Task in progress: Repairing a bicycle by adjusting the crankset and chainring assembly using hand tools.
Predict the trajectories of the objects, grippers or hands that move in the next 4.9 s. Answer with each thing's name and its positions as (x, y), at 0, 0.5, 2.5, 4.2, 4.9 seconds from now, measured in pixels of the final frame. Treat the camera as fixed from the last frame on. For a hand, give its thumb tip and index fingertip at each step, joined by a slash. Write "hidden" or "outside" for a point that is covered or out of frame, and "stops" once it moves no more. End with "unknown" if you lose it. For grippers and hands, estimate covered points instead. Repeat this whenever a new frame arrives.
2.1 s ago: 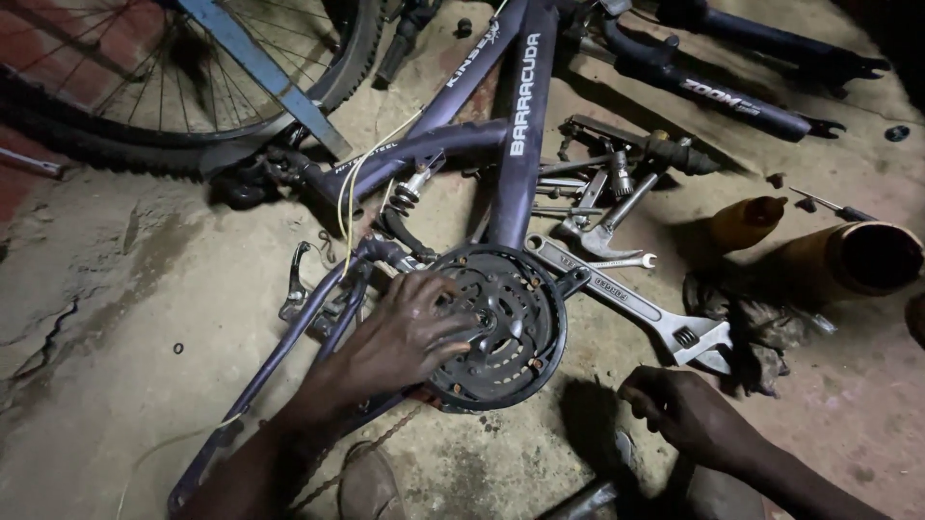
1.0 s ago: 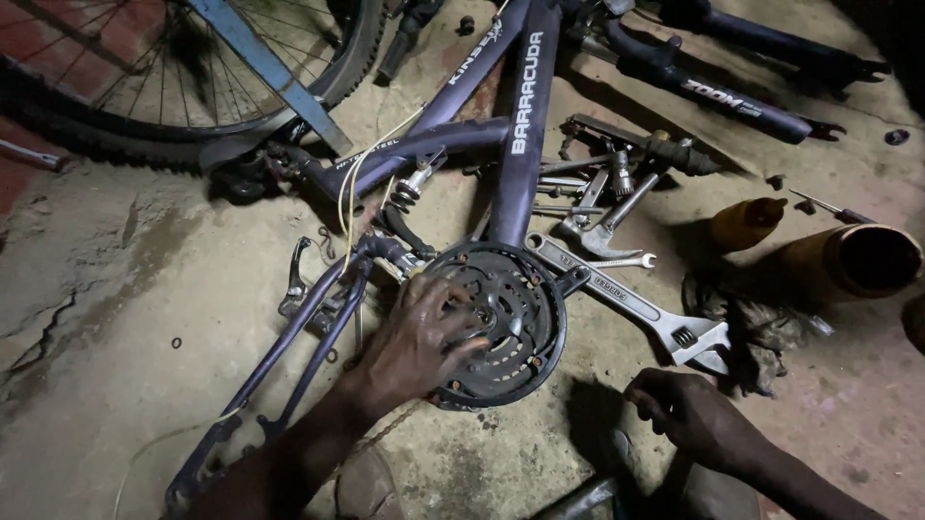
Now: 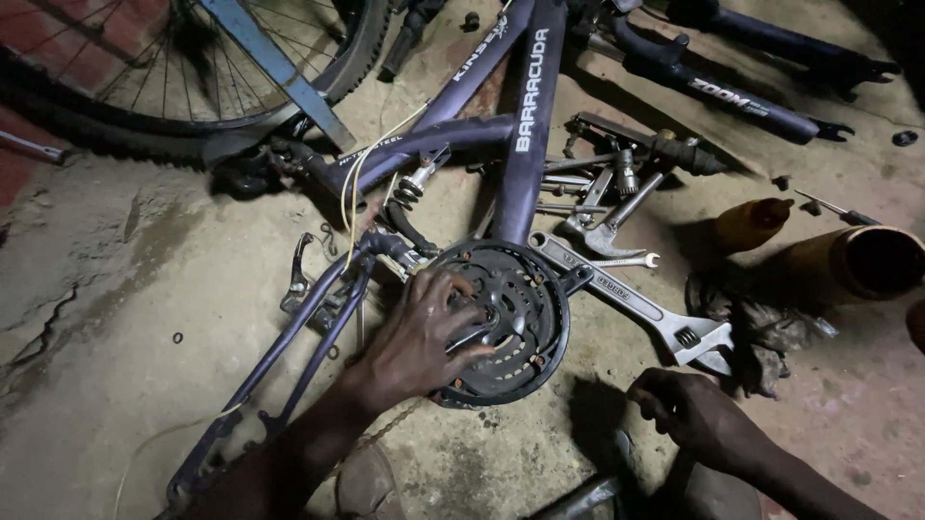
left hand: (488, 349)/(476, 317) (485, 337)/(471, 303) (457, 339)/(467, 302) (378, 181)/(370, 187) outside

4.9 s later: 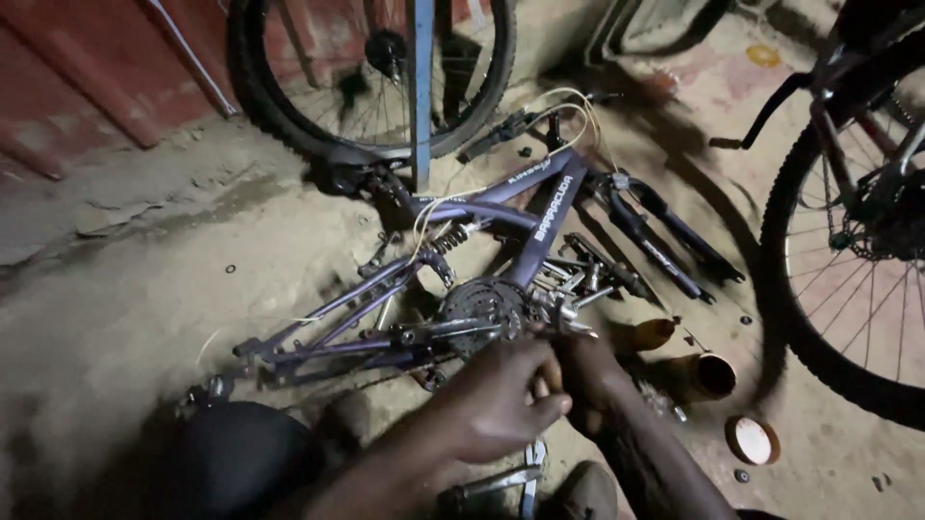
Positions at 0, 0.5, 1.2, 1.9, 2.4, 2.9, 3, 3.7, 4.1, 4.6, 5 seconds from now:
black rubber strip: hidden hidden (513, 383) (480, 409) (484, 410) (539, 343) (551, 325) (548, 346) (496, 405) (519, 331) (510, 361)
small dark crank nut: hidden hidden (498, 325) (505, 328) (501, 320) (473, 298) (467, 293) (428, 261) (439, 275) (460, 302) hidden
left hand: (559, 407)/(544, 404) (495, 308)/(496, 325) (521, 338)/(514, 327) (524, 337)/(519, 328) (520, 321)/(519, 332) (524, 310)/(518, 318) (518, 285)/(510, 297) (444, 256)/(448, 262) (462, 274)/(462, 278) (481, 309)/(475, 304) (520, 355)/(526, 329)
right hand: (549, 332)/(535, 348) (497, 375)/(492, 347) (516, 346)/(537, 322) (542, 330)/(528, 339) (538, 342)/(536, 331) (544, 362)/(536, 348) (532, 395)/(522, 391) (537, 385)/(531, 400) (546, 363)/(543, 378) (544, 376)/(543, 389) (528, 374)/(526, 383)

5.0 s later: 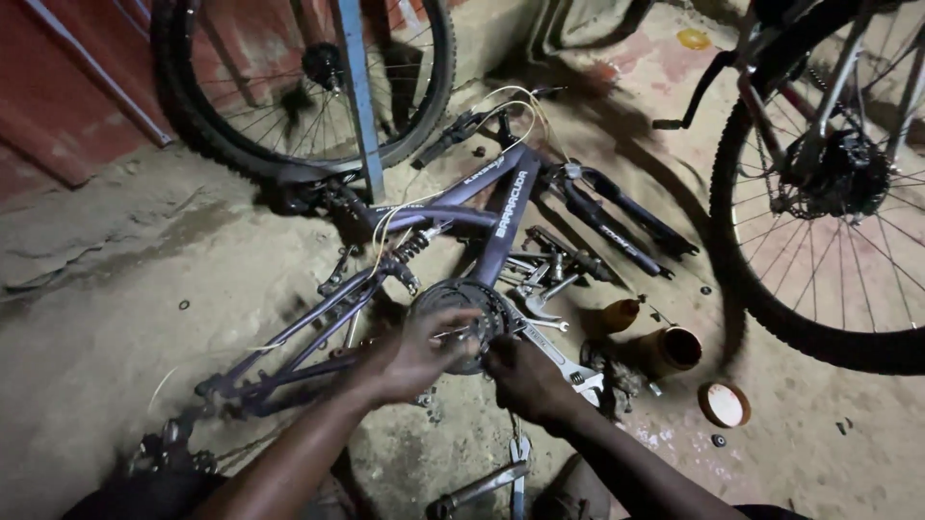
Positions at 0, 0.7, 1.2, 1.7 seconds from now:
black rubber strip: (465, 349) (448, 420) (520, 329) hidden
left hand: (472, 344)/(479, 314) (474, 357)/(475, 351) (414, 275)/(422, 275) (415, 280)/(419, 277)
right hand: (485, 359)/(485, 366) (474, 375)/(474, 386) (506, 391)/(507, 394) (512, 347)/(517, 372)

